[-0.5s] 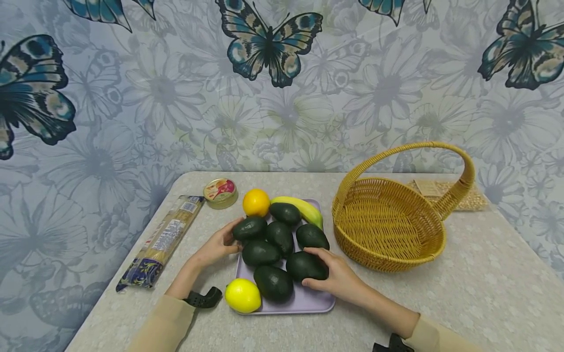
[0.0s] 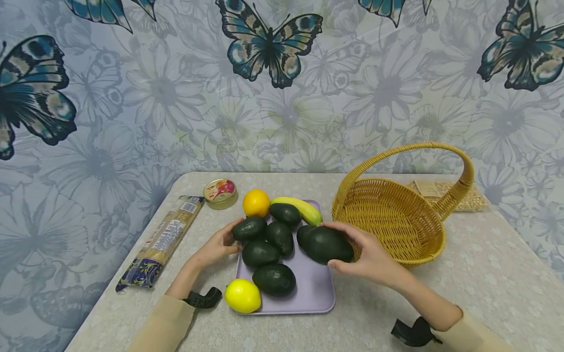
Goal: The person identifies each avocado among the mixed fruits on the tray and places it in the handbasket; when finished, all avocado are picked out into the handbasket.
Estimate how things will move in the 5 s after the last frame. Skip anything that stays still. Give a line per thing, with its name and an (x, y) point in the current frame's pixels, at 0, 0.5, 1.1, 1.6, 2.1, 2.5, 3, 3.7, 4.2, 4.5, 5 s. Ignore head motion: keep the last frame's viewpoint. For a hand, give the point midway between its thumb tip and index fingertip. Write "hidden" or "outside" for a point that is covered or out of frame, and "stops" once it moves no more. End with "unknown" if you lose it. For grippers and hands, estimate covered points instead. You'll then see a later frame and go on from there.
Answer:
dark green avocado: (330, 245) (372, 220) (373, 228) (367, 240) stops
dark green avocado: (306, 237) (306, 237) (306, 237) (306, 237) (306, 237) (306, 237) (306, 237) (309, 241) (307, 243) (315, 238) (367, 221)
right hand: (319, 244) (364, 219) (363, 224) (358, 233) (358, 232) (353, 211) (302, 230) (298, 236) (296, 238) (303, 236) (354, 218)

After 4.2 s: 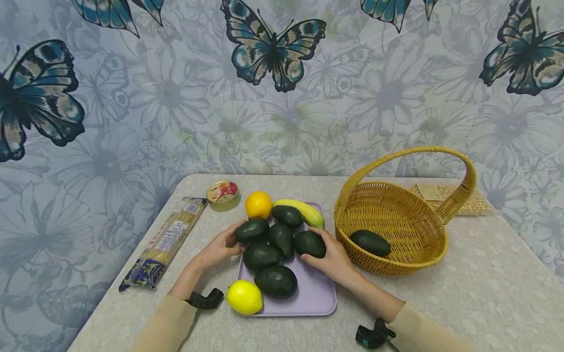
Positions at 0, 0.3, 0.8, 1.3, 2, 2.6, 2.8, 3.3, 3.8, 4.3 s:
dark green avocado: (309, 244) (317, 240) (368, 223) (384, 216) (398, 228) (398, 240) (399, 242) (402, 245) stops
right hand: (298, 240) (305, 238) (356, 220) (372, 212) (385, 226) (384, 238) (384, 240) (387, 243) (391, 233) (375, 233)

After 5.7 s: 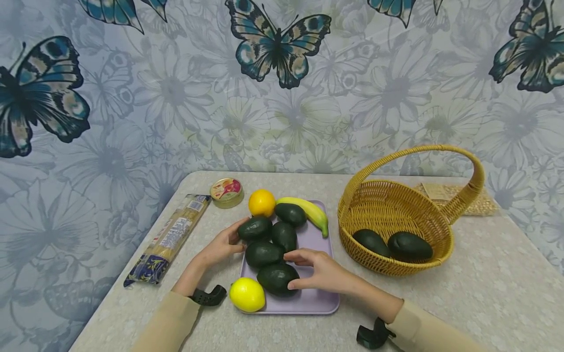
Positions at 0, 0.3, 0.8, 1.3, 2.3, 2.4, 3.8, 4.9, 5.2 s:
dark green avocado: (279, 279) (279, 279) (279, 279) (284, 263) (383, 216) (388, 214) (401, 217) stops
right hand: (279, 271) (277, 274) (276, 279) (283, 261) (382, 217) (387, 214) (393, 215) (396, 208) (414, 188)

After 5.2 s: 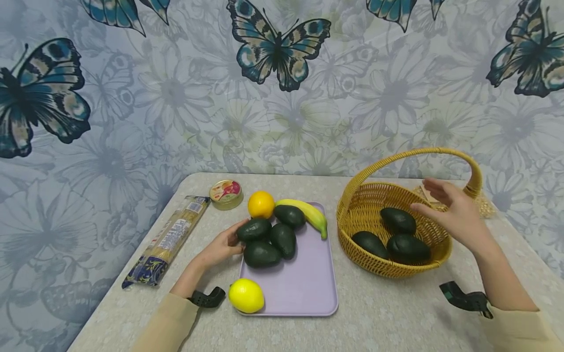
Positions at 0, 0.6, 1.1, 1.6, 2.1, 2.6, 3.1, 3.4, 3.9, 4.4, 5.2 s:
dark green avocado: (262, 254) (262, 254) (262, 254) (262, 254) (260, 253) (258, 260) (259, 258) (275, 243) (353, 237) (382, 217) (376, 222)
right hand: (412, 191) (372, 185) (285, 203) (256, 233) (248, 247) (245, 256) (247, 255) (263, 241) (342, 234) (371, 213) (365, 218)

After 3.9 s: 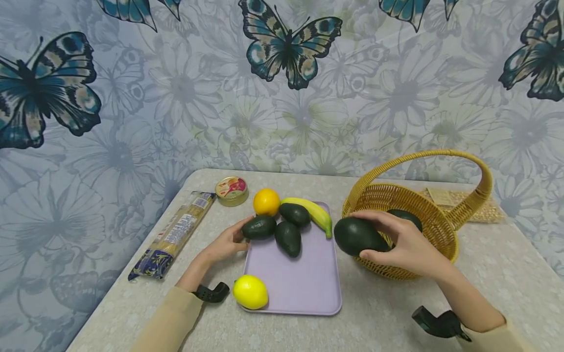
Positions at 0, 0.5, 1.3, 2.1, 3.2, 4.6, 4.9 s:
dark green avocado: (360, 237) (388, 218) (382, 223) stops
right hand: (349, 234) (378, 213) (371, 219) (371, 221) (298, 231) (272, 243) (275, 236)

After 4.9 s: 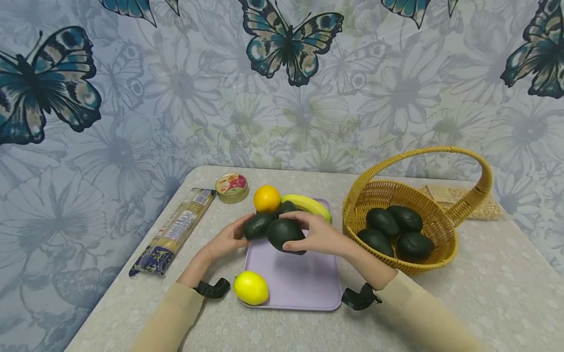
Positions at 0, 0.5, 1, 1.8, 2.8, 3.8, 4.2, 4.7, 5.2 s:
dark green avocado: (285, 236) (336, 221) (382, 213) (367, 216) (363, 227) stops
right hand: (275, 232) (327, 217) (372, 208) (354, 210) (361, 209) (285, 202) (278, 209) (277, 214) (278, 217)

